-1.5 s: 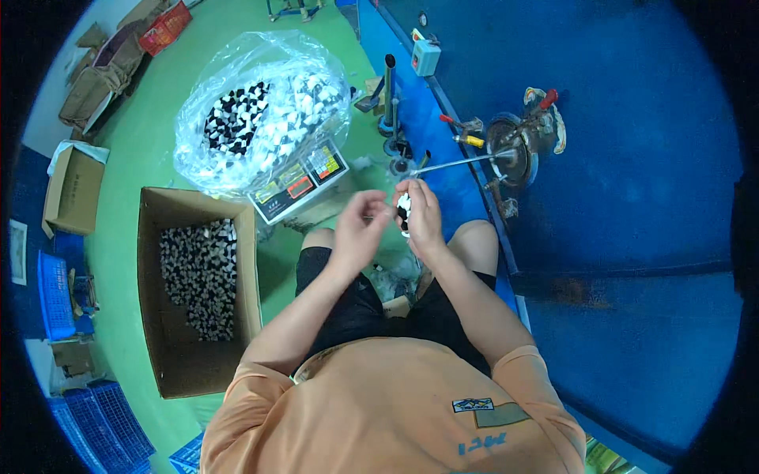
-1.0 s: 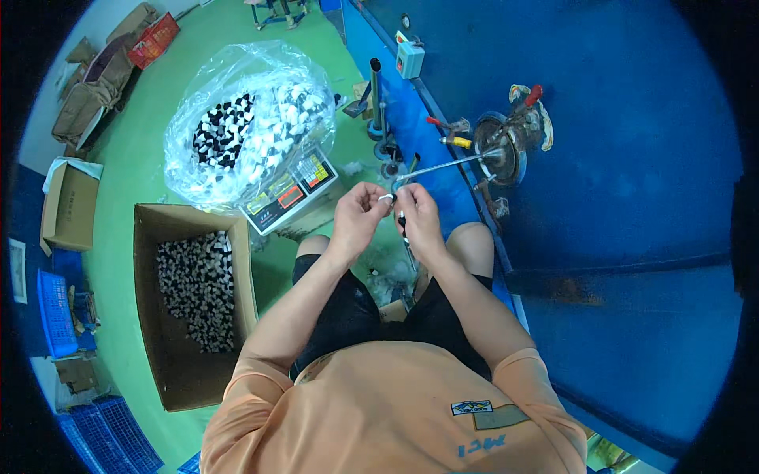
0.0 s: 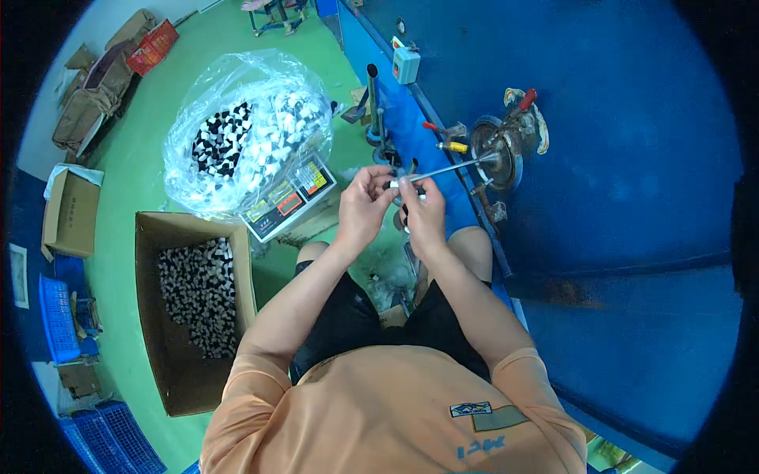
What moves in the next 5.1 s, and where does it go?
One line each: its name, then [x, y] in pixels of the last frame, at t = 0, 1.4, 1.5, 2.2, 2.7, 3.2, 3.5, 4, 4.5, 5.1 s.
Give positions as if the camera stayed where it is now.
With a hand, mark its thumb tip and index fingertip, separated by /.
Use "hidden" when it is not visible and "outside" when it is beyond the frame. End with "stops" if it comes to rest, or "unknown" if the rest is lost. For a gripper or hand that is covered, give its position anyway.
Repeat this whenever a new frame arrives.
handful of black-and-white small parts: [406, 216] [414, 211] [410, 210] [394, 227] [393, 229] [403, 232] [407, 231] [404, 227] [407, 214] [391, 225]
small black-and-white part: [390, 185] [403, 182] [399, 182] [389, 209] [388, 201] [383, 193] [390, 194] [391, 188] [397, 182] hidden
left hand: [392, 192]/[388, 176] [401, 189]/[401, 186] [401, 188]/[400, 184] [374, 218]/[375, 212] [381, 203]/[381, 199] [378, 201]/[381, 194] [381, 200]/[385, 191] [382, 194]/[387, 185] [395, 189]/[398, 181] [362, 215]/[363, 209]
right hand: [408, 183]/[406, 187] [415, 175]/[409, 179] [412, 174]/[407, 178] [400, 193]/[388, 197] [390, 205]/[387, 205] [402, 202]/[398, 202] [409, 199]/[404, 199] [406, 194]/[402, 198] [411, 178]/[406, 187] [400, 195]/[385, 201]

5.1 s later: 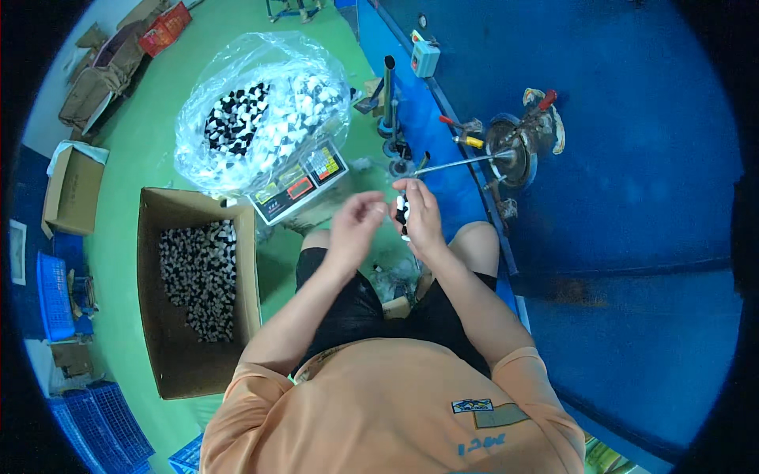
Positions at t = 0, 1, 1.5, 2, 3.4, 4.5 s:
handful of black-and-white small parts: [402, 214] [408, 219] [416, 210] [417, 206] [417, 221] [416, 214]
small black-and-white part: hidden [397, 183] [411, 174] [408, 172] hidden hidden
left hand: [374, 203]/[374, 197] [396, 193]/[391, 169] [405, 179]/[398, 151] [406, 180]/[404, 174] [390, 174]/[392, 170] [277, 182]/[285, 173]
right hand: [412, 185]/[397, 190] [411, 190]/[408, 193] [419, 177]/[414, 181] [422, 169]/[414, 177] [423, 186]/[414, 190] [423, 179]/[402, 187]

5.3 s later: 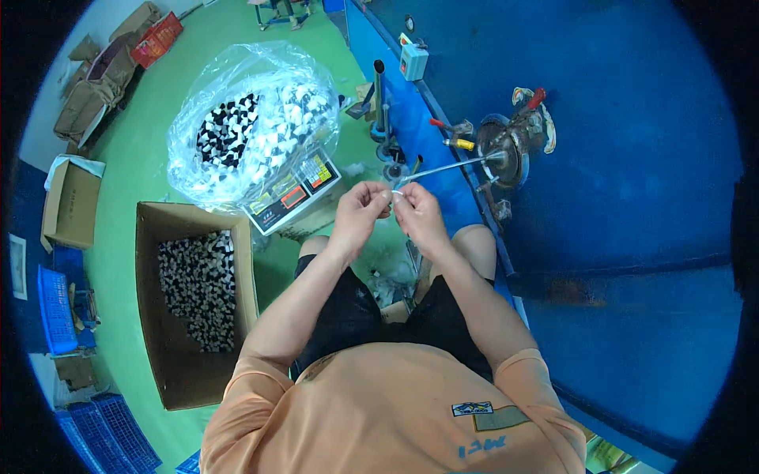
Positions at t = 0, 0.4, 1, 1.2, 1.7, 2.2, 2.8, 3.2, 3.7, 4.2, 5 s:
small black-and-white part: [395, 193] [390, 188] [402, 179] [399, 177] [199, 222] hidden hidden hidden hidden hidden hidden
small black-and-white part: hidden hidden hidden hidden hidden [388, 206] [387, 186] [399, 186] [404, 180] hidden hidden
left hand: [385, 198]/[388, 194] [383, 188]/[386, 186] [400, 186]/[400, 179] [400, 187]/[400, 179] [287, 203]/[291, 195] [383, 214]/[383, 207] [390, 193]/[390, 184] [398, 195]/[398, 183] [401, 189]/[400, 179] [287, 193]/[286, 181] [387, 211]/[385, 203]
right hand: [400, 195]/[396, 199] [410, 194]/[405, 197] [413, 174]/[407, 179] [413, 174]/[406, 179] [415, 184]/[392, 196] [402, 191]/[388, 199] [409, 194]/[401, 200] [418, 191]/[411, 197] [414, 173]/[409, 178] [410, 184]/[402, 190] [431, 181]/[423, 186]

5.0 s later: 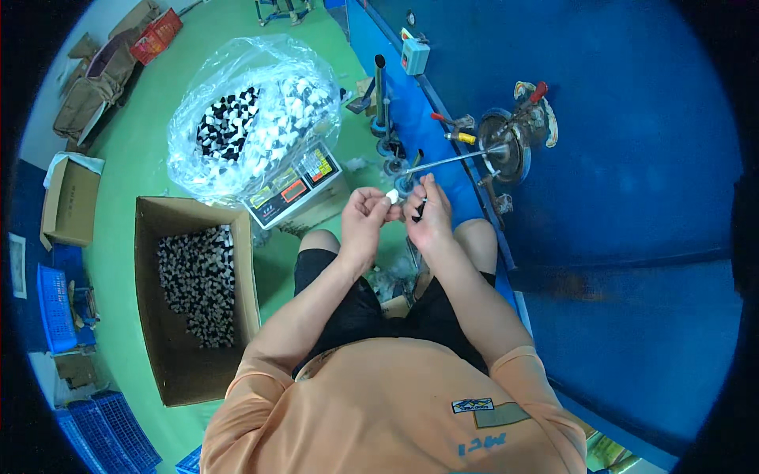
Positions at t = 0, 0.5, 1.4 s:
small black-and-white part: [391, 197] [398, 180] [382, 171]
left hand: [388, 205]/[385, 197] [391, 184]/[389, 176] [364, 177]/[368, 174]
right hand: [431, 175]/[423, 180] [431, 183]/[425, 188] [420, 169]/[406, 179]

